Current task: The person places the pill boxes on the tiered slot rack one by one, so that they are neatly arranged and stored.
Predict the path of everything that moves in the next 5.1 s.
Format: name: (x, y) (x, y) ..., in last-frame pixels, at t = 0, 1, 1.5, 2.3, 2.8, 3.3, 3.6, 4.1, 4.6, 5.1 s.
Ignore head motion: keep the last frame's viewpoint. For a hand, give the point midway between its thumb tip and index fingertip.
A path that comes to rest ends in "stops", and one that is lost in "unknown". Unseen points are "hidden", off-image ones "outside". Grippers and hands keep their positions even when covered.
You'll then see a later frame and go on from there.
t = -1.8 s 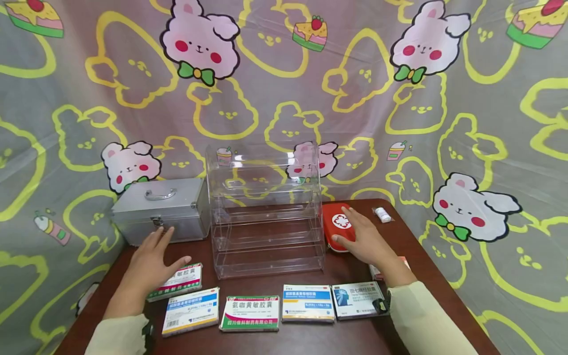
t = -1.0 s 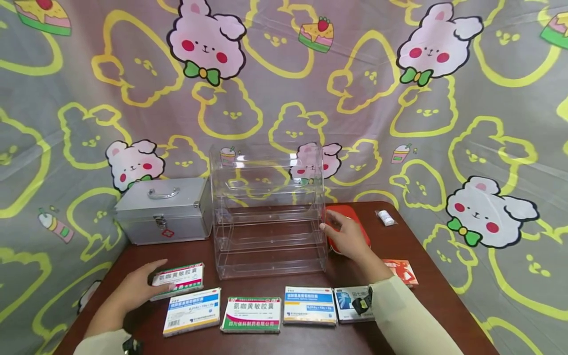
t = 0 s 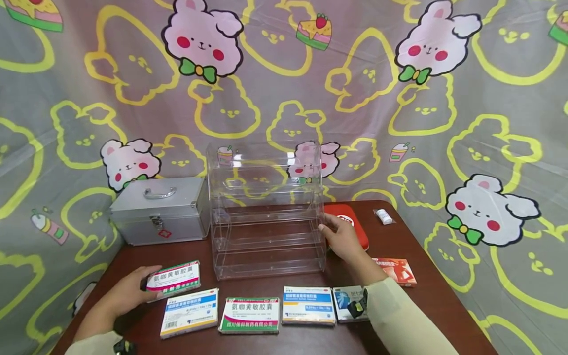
white, green and magenta pill box: (173, 280) (172, 263) (173, 236) (204, 187) (230, 168) (251, 149) (264, 147) (274, 144) (281, 143) (289, 151)
left hand: (161, 281) (149, 264) (149, 241) (179, 192) (205, 169) (228, 148) (243, 145) (256, 139) (262, 137) (269, 141)

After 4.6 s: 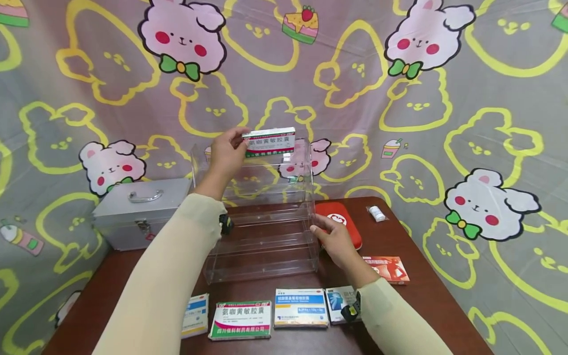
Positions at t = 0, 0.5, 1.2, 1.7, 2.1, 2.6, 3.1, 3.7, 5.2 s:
white, green and magenta pill box: (269, 142) (278, 150) stops
white, blue and yellow pill box: (195, 316) (195, 316) (195, 316) (195, 316) (195, 316) (195, 316) (195, 316) (164, 325) (149, 278)
left hand: (249, 136) (257, 139) (259, 140) (250, 139) (222, 159) (181, 243) (167, 291) (167, 314) (148, 260)

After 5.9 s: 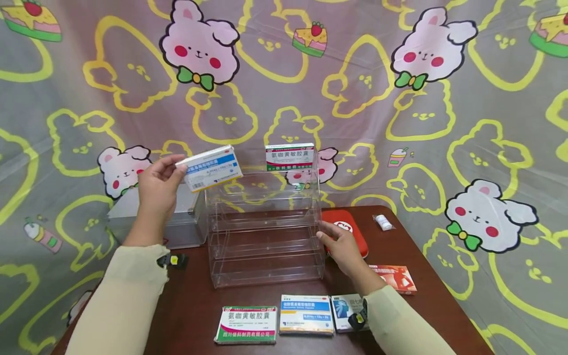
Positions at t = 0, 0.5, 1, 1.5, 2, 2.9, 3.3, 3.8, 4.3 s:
white, blue and yellow pill box: (210, 168) (227, 136) (238, 141) (242, 146) (242, 146) (239, 155) (234, 156) stops
left hand: (185, 160) (204, 128) (220, 129) (224, 133) (226, 132) (221, 147) (217, 147) (207, 150) (203, 208)

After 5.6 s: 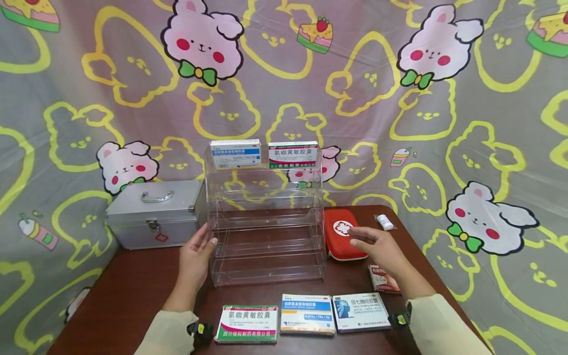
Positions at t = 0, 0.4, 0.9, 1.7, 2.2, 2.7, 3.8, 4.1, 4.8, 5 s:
red-orange pill box: (382, 280) (382, 280) (393, 279) (387, 273) (373, 239) (311, 194) (244, 181) (238, 184) stops
right hand: (350, 237) (392, 265) (399, 275) (401, 268) (391, 235) (330, 188) (258, 172) (253, 174) (271, 181) (294, 205)

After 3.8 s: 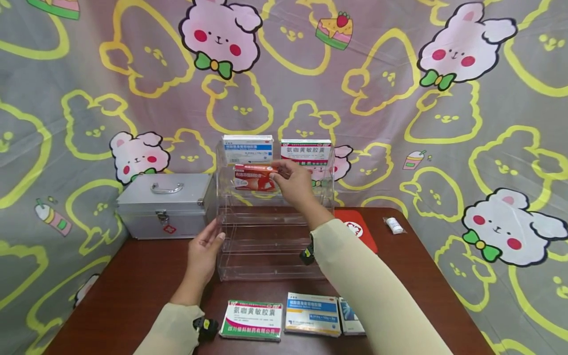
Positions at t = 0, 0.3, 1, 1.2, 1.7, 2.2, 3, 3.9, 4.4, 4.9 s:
white pill box with blue head picture: (350, 318) (350, 318) (350, 318) (350, 318) (350, 318) (373, 315) (378, 295) (372, 256) (322, 187) (304, 164)
right hand: (270, 169) (264, 171) (283, 178) (305, 205) (366, 280) (377, 308) (383, 292) (386, 246) (343, 179) (324, 156)

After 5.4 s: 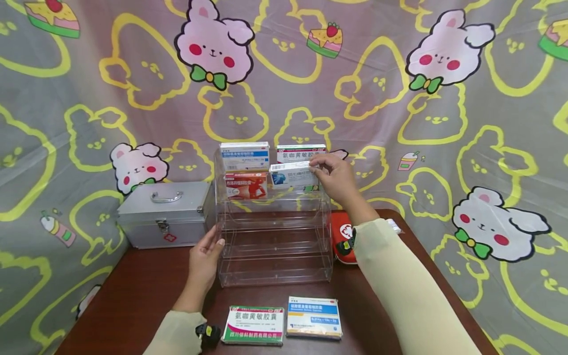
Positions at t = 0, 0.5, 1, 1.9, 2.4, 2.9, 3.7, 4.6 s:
white, blue and yellow pill box: (314, 318) (314, 318) (314, 318) (314, 318) (315, 317) (314, 317) (319, 312) (318, 271)
right hand: (310, 167) (307, 171) (308, 175) (332, 267) (330, 309) (328, 318) (335, 303) (336, 260)

